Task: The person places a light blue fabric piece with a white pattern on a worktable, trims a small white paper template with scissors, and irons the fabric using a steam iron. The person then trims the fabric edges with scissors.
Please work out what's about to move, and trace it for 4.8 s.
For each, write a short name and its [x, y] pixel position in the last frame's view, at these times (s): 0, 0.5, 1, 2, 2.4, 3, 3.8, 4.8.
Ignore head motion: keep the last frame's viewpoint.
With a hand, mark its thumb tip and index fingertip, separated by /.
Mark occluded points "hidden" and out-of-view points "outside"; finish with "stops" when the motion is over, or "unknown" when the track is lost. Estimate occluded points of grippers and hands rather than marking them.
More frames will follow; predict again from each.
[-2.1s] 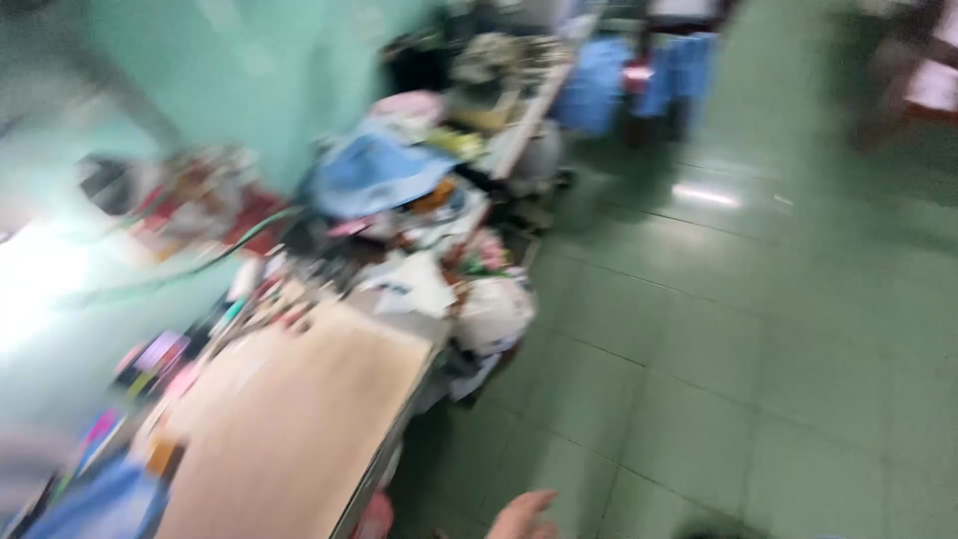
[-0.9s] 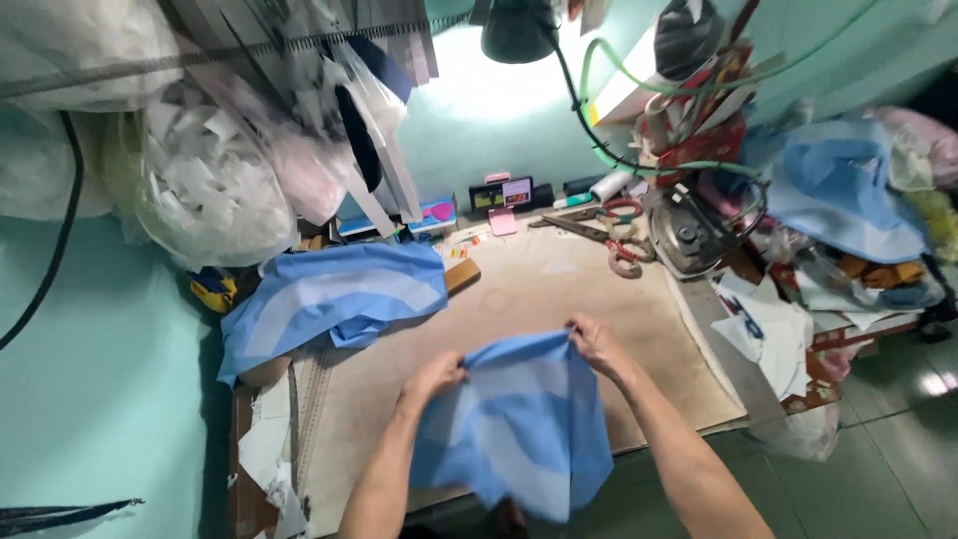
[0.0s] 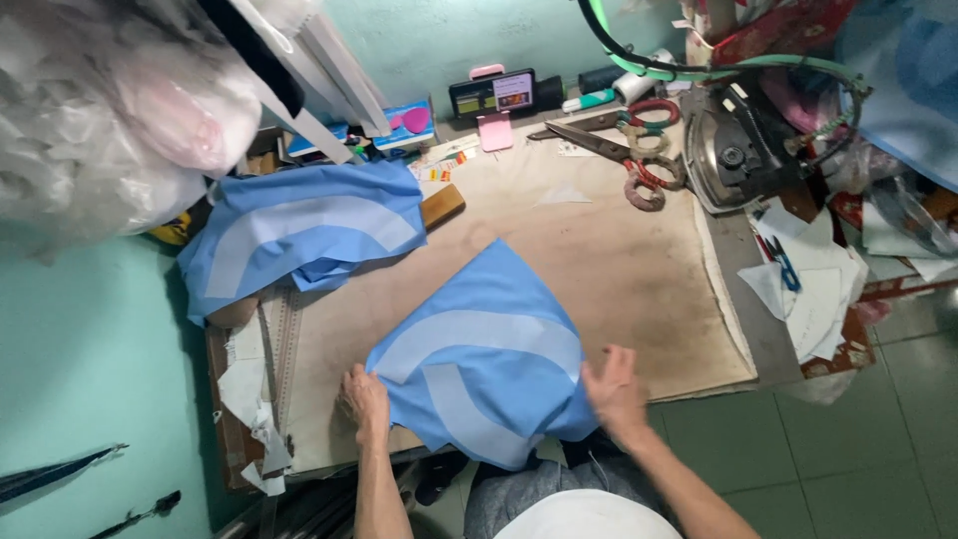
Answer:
light blue triangular fabric piece with two white curved bands: [479, 359] [486, 364] [492, 362] [504, 351] [509, 351] [499, 352] [494, 346] [498, 357]
large tailor's scissors with red and pink wrapped handles: [624, 159] [624, 159] [624, 159] [624, 159] [624, 159] [624, 159] [624, 159] [623, 187]
small white triangular template: [564, 193] [564, 193] [564, 193] [564, 193] [564, 193] [564, 193] [570, 214] [598, 244]
left hand: [371, 373]/[367, 372] [485, 274]/[476, 257] [491, 264]/[485, 245] [436, 266]/[432, 251] [391, 343]/[384, 348] [499, 326]/[478, 299] [589, 290]/[585, 277] [581, 255]/[579, 253]
right hand: [584, 367]/[603, 354] [625, 414]/[631, 404] [650, 359]/[654, 361] [669, 358]/[675, 367] [650, 351]/[661, 354] [647, 352]/[663, 355] [585, 203]/[585, 206] [644, 217]/[650, 218]

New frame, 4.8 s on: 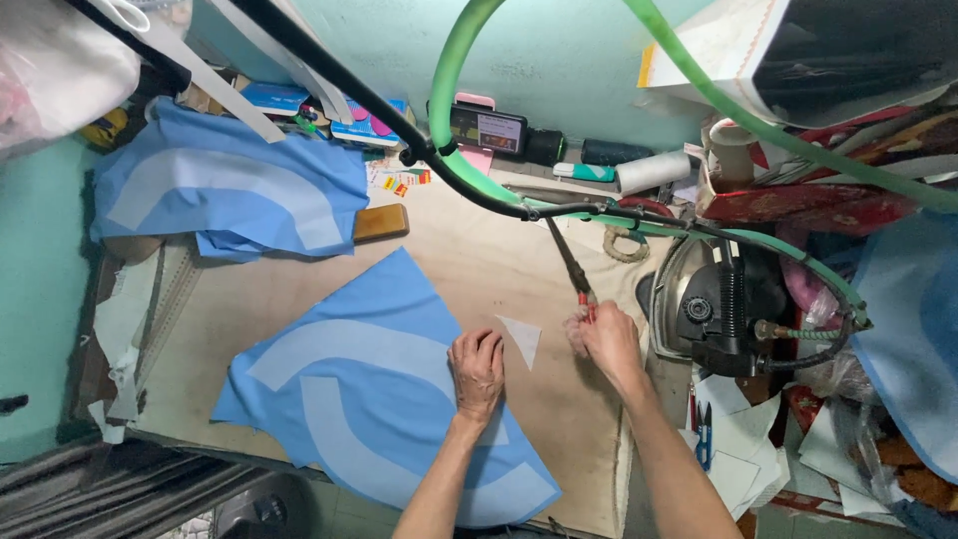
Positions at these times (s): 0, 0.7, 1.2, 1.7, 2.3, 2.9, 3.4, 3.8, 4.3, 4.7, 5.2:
large tailor's scissors with red and pink wrapped handles: [579, 284] [583, 454] [593, 466] [594, 466] [571, 464] [572, 451] [567, 452] [565, 450] [566, 453] [562, 446] [554, 438]
left hand: [499, 342]/[500, 338] [508, 340]/[507, 331] [520, 336]/[528, 330] [508, 357]/[508, 352] [511, 351]/[513, 340] stops
right hand: [585, 328]/[594, 328] [593, 481]/[590, 491] [609, 495]/[605, 511] [608, 492]/[595, 505] [582, 503]/[585, 504] [580, 490]/[580, 477] [586, 484]/[573, 488] [560, 499]/[568, 491] [584, 482]/[562, 505] [571, 485]/[566, 488] [567, 475]/[559, 482]

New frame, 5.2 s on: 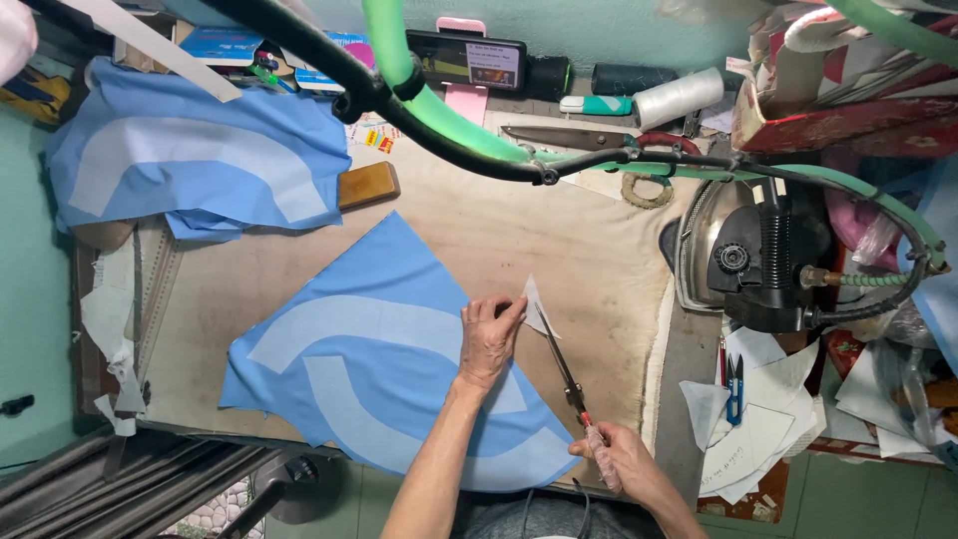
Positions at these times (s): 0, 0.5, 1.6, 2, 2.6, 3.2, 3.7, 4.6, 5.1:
large tailor's scissors with red and pink wrapped handles: [575, 397] [571, 394] [565, 381] [562, 375] [575, 389] [580, 418] [570, 408] [578, 408] [579, 407]
right hand: [589, 432]/[582, 439] [576, 435]/[577, 439] [576, 420]/[553, 431] [575, 411]/[552, 426] [586, 426]/[577, 434] [599, 447]/[583, 467] [586, 432]/[573, 459] [585, 450]/[586, 450] [597, 434]/[575, 451]

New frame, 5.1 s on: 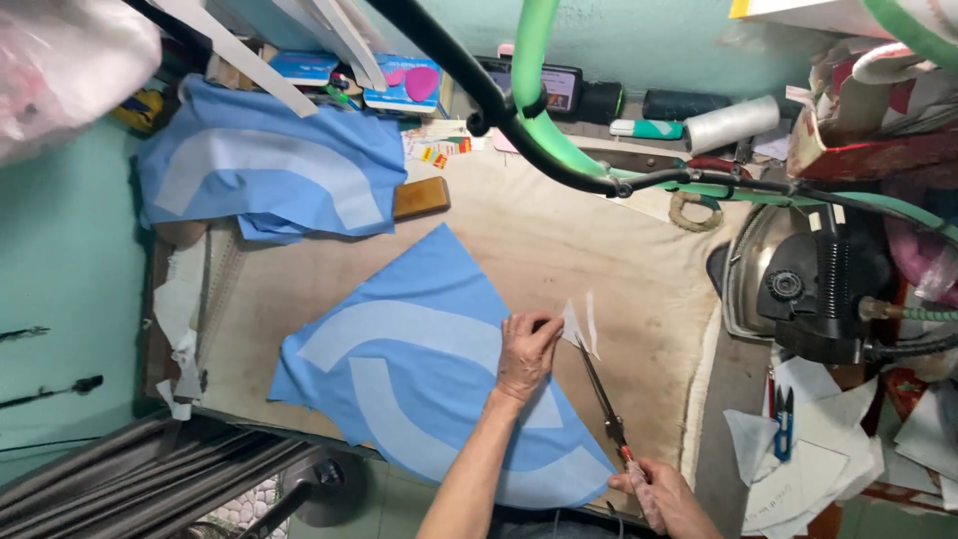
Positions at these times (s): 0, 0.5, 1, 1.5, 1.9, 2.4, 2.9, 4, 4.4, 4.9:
large tailor's scissors with red and pink wrapped handles: [615, 431] [613, 429] [614, 428] [614, 428] [615, 428] [614, 428] [615, 429] [607, 421] [605, 415] [602, 410]
right hand: [633, 462]/[610, 476] [635, 461]/[609, 483] [630, 464]/[612, 480] [634, 461]/[623, 471] [626, 466]/[620, 473] [626, 467]/[615, 480] [620, 474]/[619, 478] [618, 461]/[615, 470] [615, 457]/[607, 468] [610, 452]/[591, 458]

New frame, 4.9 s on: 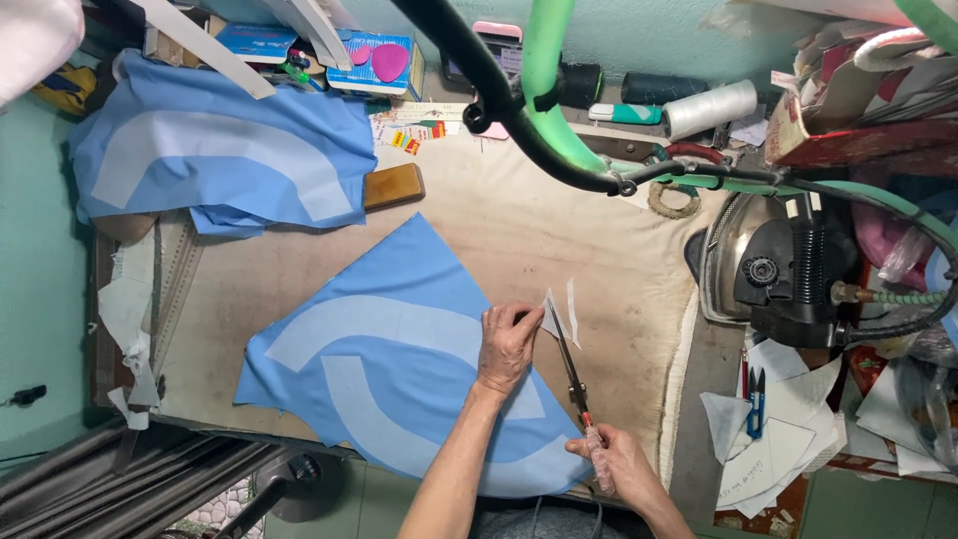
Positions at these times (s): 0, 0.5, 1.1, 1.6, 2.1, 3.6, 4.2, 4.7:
large tailor's scissors with red and pink wrapped handles: [578, 395] [575, 390] [582, 391] [598, 290] [574, 199] stops
small white triangular template: [548, 316] [546, 318] [549, 318] [550, 332] [403, 393] [401, 437] [135, 383] hidden
translucent white interfacing scrap: [724, 419] [724, 419] [724, 419] hidden hidden [682, 386] hidden hidden
left hand: [537, 317]/[544, 309] [537, 318]/[543, 310] [536, 319]/[542, 310] [545, 332]/[540, 329] [391, 399]/[389, 394] [400, 437]/[401, 430] [159, 383]/[163, 374] [152, 365]/[158, 365]
right hand: [587, 436]/[568, 444] [566, 433]/[575, 443] [591, 427]/[584, 444] [612, 314]/[610, 307] [592, 226]/[605, 223] [670, 393]/[672, 391] [316, 430]/[312, 406] [445, 427]/[451, 416]

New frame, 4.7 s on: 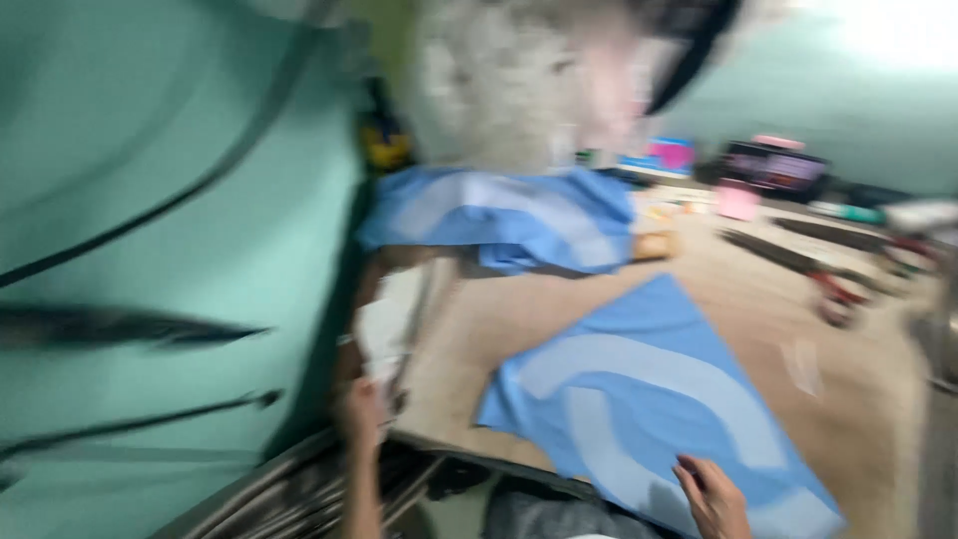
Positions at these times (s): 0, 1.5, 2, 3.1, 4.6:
thin white strip: [810, 365] [810, 365] [810, 365] [810, 365] [792, 353]
thin white strip: [793, 365] [805, 395] [737, 430] [651, 348] [657, 345]
left hand: [376, 383]/[378, 384] [799, 406]/[791, 413] [731, 420]/[727, 418] [635, 344]/[627, 346] [689, 393]/[679, 355]
right hand: [679, 470]/[679, 461] [818, 410]/[811, 404] [748, 434]/[744, 436] [672, 352]/[677, 366] [790, 361]/[796, 364]

